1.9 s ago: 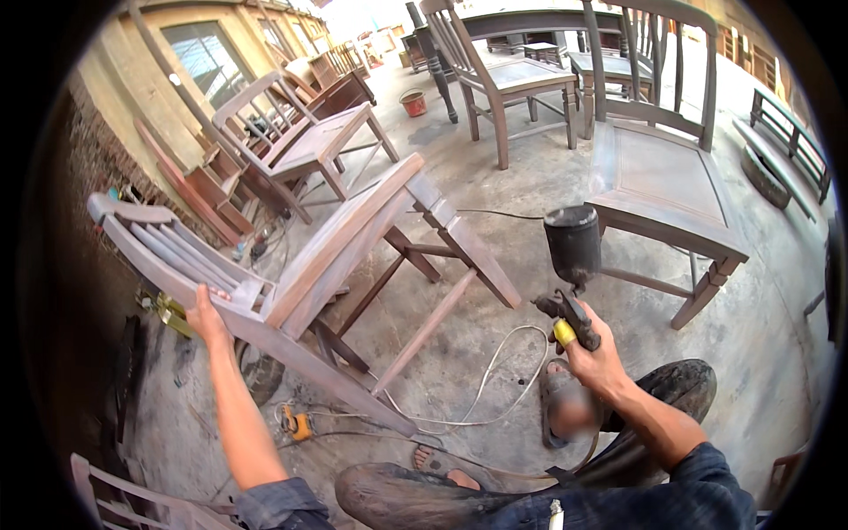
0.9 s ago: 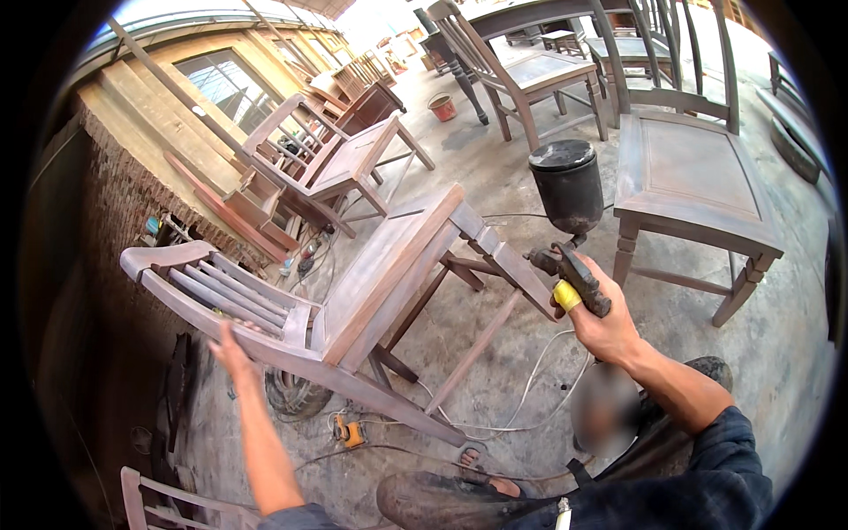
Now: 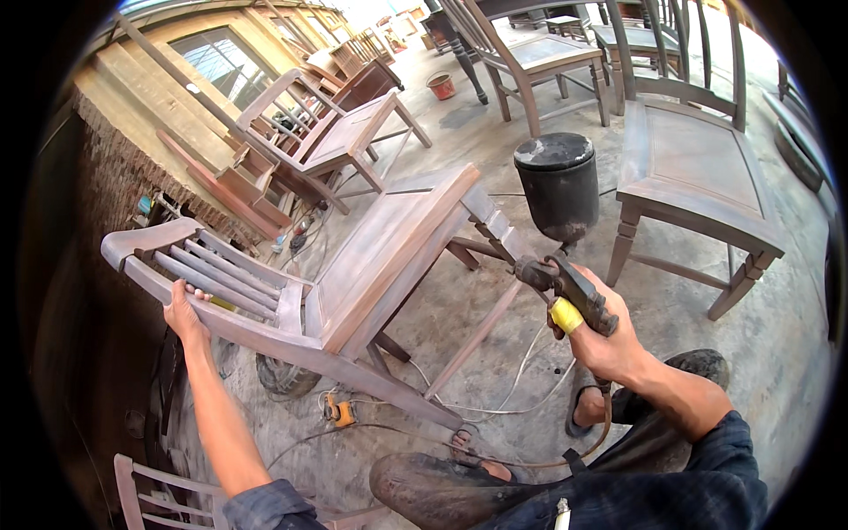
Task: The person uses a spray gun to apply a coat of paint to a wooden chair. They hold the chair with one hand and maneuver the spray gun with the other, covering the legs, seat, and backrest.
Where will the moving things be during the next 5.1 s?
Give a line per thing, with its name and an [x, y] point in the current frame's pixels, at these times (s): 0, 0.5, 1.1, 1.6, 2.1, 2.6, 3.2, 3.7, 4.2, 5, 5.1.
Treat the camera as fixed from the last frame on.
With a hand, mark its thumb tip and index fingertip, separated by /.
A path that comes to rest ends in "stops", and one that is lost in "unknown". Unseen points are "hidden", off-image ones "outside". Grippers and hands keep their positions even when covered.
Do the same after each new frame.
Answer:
wooden slat-back chair: [375, 276] [379, 278] [367, 294] [367, 290] [377, 281] [376, 284] [366, 297] [370, 293] [378, 282] stops
black spray gun with paint cup: [564, 246] [590, 203] [513, 289] [449, 350] [554, 263] [579, 212] [482, 351] [524, 314] [532, 300] [515, 315] [531, 296]
right hand: [558, 312]/[546, 270] [576, 257]/[572, 221] [517, 365]/[508, 321] [469, 417]/[442, 376] [551, 330]/[543, 289] [564, 271]/[561, 235] [493, 421]/[469, 379] [519, 395]/[506, 349] [531, 375]/[522, 324] [522, 391]/[507, 343] [531, 372]/[519, 325]

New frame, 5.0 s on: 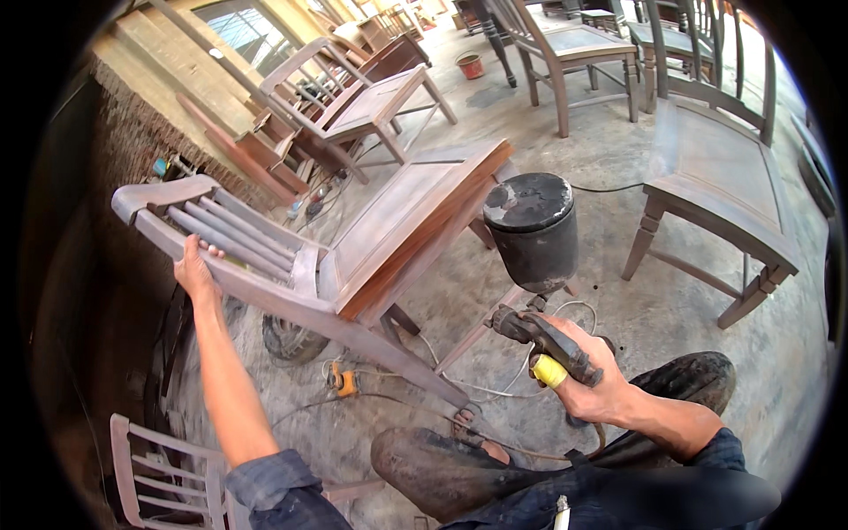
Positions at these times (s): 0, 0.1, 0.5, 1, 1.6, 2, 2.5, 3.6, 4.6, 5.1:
wooden slat-back chair: [391, 252] [388, 251] [394, 243] [387, 244] [383, 241] [378, 236] [367, 224] [375, 226] [385, 236] [388, 236]
black spray gun with paint cup: [538, 291] [556, 274] [638, 204] [636, 234] [633, 229] [630, 262] [635, 305] [631, 257] [621, 228] [583, 250]
left hand: [194, 234]/[196, 240] [191, 236]/[194, 243] [192, 234]/[195, 243] [188, 235]/[193, 240] [188, 235]/[192, 240] [187, 231]/[190, 239] [185, 221]/[188, 227] [189, 219]/[192, 224] [191, 227]/[194, 233] [194, 225]/[196, 233]
right hand: [539, 371]/[528, 319] [550, 351]/[542, 302] [619, 256]/[613, 226] [616, 280]/[613, 250] [612, 280]/[611, 244] [611, 312]/[612, 281] [615, 346]/[620, 320] [608, 305]/[611, 273] [597, 273]/[596, 244] [569, 308]/[565, 272]

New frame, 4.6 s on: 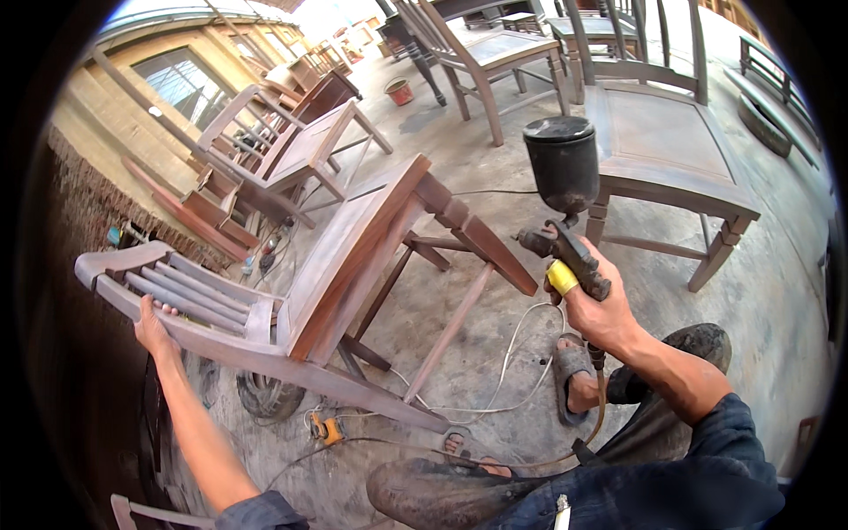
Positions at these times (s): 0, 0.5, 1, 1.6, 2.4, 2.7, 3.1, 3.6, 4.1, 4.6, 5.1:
wooden slat-back chair: [337, 276] [339, 275] [333, 282] [335, 289] [340, 275] [338, 276] [337, 276] [336, 279] [329, 299] [328, 294] [333, 288]
black spray gun with paint cup: [567, 219] [531, 250] [517, 268] [445, 349] [529, 255] [559, 221] [558, 178] [551, 173] [480, 289] [428, 343] [482, 381]
left hand: [147, 292]/[152, 298] [150, 289]/[153, 297] [151, 284]/[153, 289] [152, 285]/[154, 292] [148, 289]/[151, 296] [148, 292]/[151, 299] [148, 294]/[151, 301] [148, 294]/[151, 299] [151, 288]/[152, 293] [152, 283]/[154, 288] [149, 274]/[154, 279]
right hand: [551, 270]/[544, 241] [529, 312]/[518, 277] [516, 337]/[505, 297] [467, 421]/[441, 378] [529, 316]/[515, 281] [544, 277]/[534, 243] [543, 230]/[532, 204] [540, 225]/[531, 195] [495, 370]/[475, 326] [456, 417]/[422, 379] [506, 441]/[476, 410]

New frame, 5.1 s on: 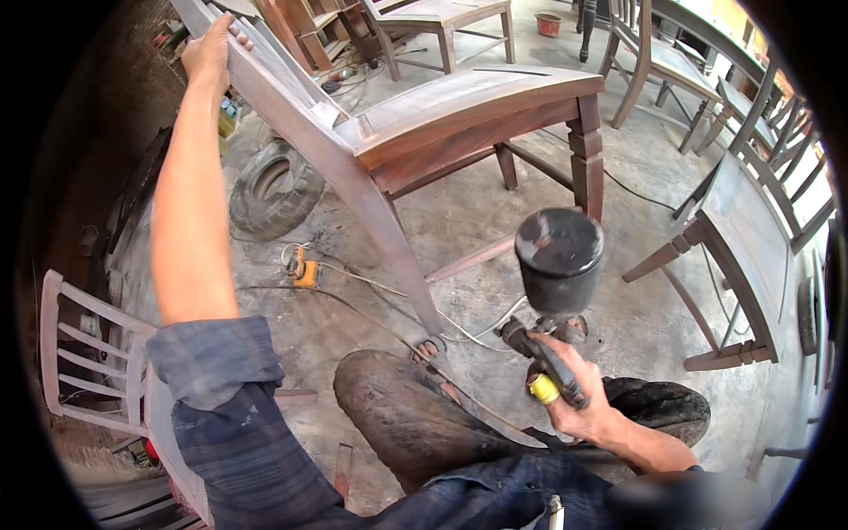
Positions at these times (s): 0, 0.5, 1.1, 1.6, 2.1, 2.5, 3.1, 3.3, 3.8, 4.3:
wooden slat-back chair: [424, 132] [422, 129] [394, 103] [389, 94] [395, 97] [393, 100] [401, 98] [400, 98] [404, 100] [405, 109]
black spray gun with paint cup: [553, 313] [575, 329] [629, 287] [615, 285] [612, 290] [548, 315] [582, 295] [620, 287] [616, 279] [527, 315]
left hand: [231, 15]/[232, 25] [235, 14]/[233, 26] [247, 50]/[248, 56] [242, 48]/[243, 54] [248, 48]/[248, 53] [252, 47]/[251, 53] [252, 50]/[251, 56] [251, 52]/[250, 57] [257, 50]/[257, 57] [263, 49]/[261, 55]
right hand: [536, 385]/[531, 337] [552, 379]/[559, 343] [600, 327]/[613, 298] [589, 330]/[602, 296] [588, 333]/[598, 302] [532, 369]/[536, 331] [560, 347]/[567, 309] [593, 329]/[605, 296] [589, 325]/[600, 293] [515, 373]/[515, 332]

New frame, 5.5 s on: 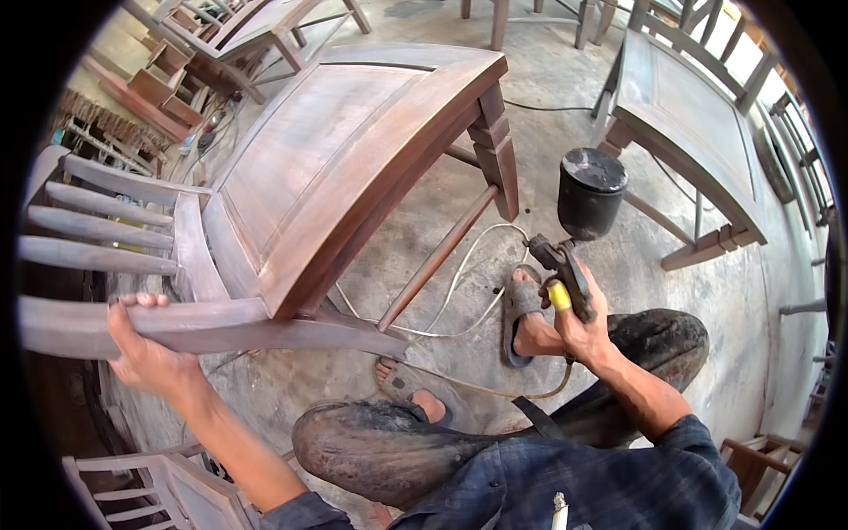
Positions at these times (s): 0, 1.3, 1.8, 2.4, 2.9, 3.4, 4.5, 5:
wooden slat-back chair: [338, 205] [348, 162] stops
black spray gun with paint cup: [578, 236] [518, 247] [556, 199] [507, 245] [489, 253] [501, 239] [485, 251] [551, 178]
left hand: [119, 291]/[127, 289] [475, 388]/[480, 370] [502, 420]/[513, 408] [513, 431]/[522, 413] [514, 439]/[522, 424] stops
right hand: [555, 291]/[559, 256] [509, 295]/[507, 270] [539, 236]/[538, 214] [500, 294]/[496, 266] [487, 305]/[479, 274] [496, 288]/[490, 258] [487, 300]/[479, 271] [536, 215]/[535, 192]

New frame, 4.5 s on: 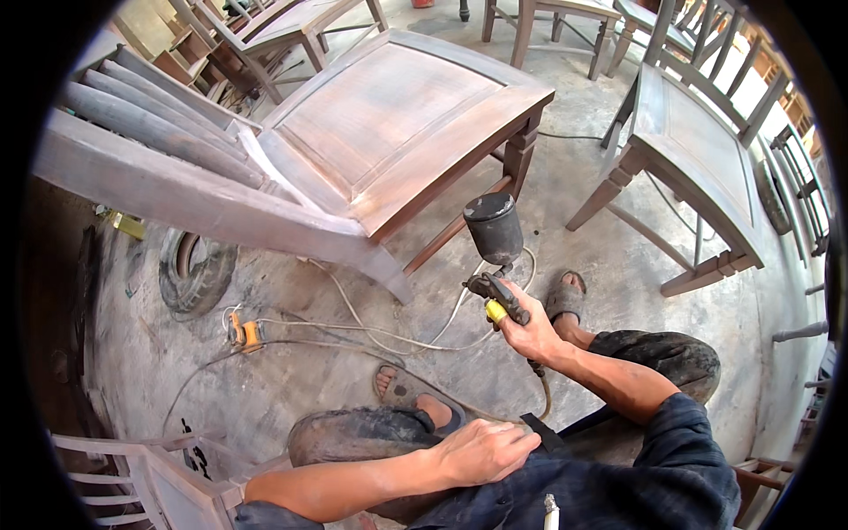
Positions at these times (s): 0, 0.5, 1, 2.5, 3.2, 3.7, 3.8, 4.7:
black spray gun with paint cup: [497, 264] [563, 196] [497, 262] [528, 221] [518, 295] [488, 313] [486, 313] [531, 286]
left hand: [525, 453]/[530, 441] [525, 453]/[532, 440] [521, 454]/[529, 442] [526, 457]/[529, 448] [505, 456]/[506, 444] [507, 454]/[507, 445] [507, 453]/[507, 444] [504, 435]/[502, 425]
right hand: [496, 311]/[489, 283] [547, 231]/[547, 209] [495, 314]/[489, 283] [514, 259]/[511, 244] [510, 362]/[500, 319] [496, 357]/[485, 329] [495, 355]/[484, 327] [525, 369]/[510, 321]

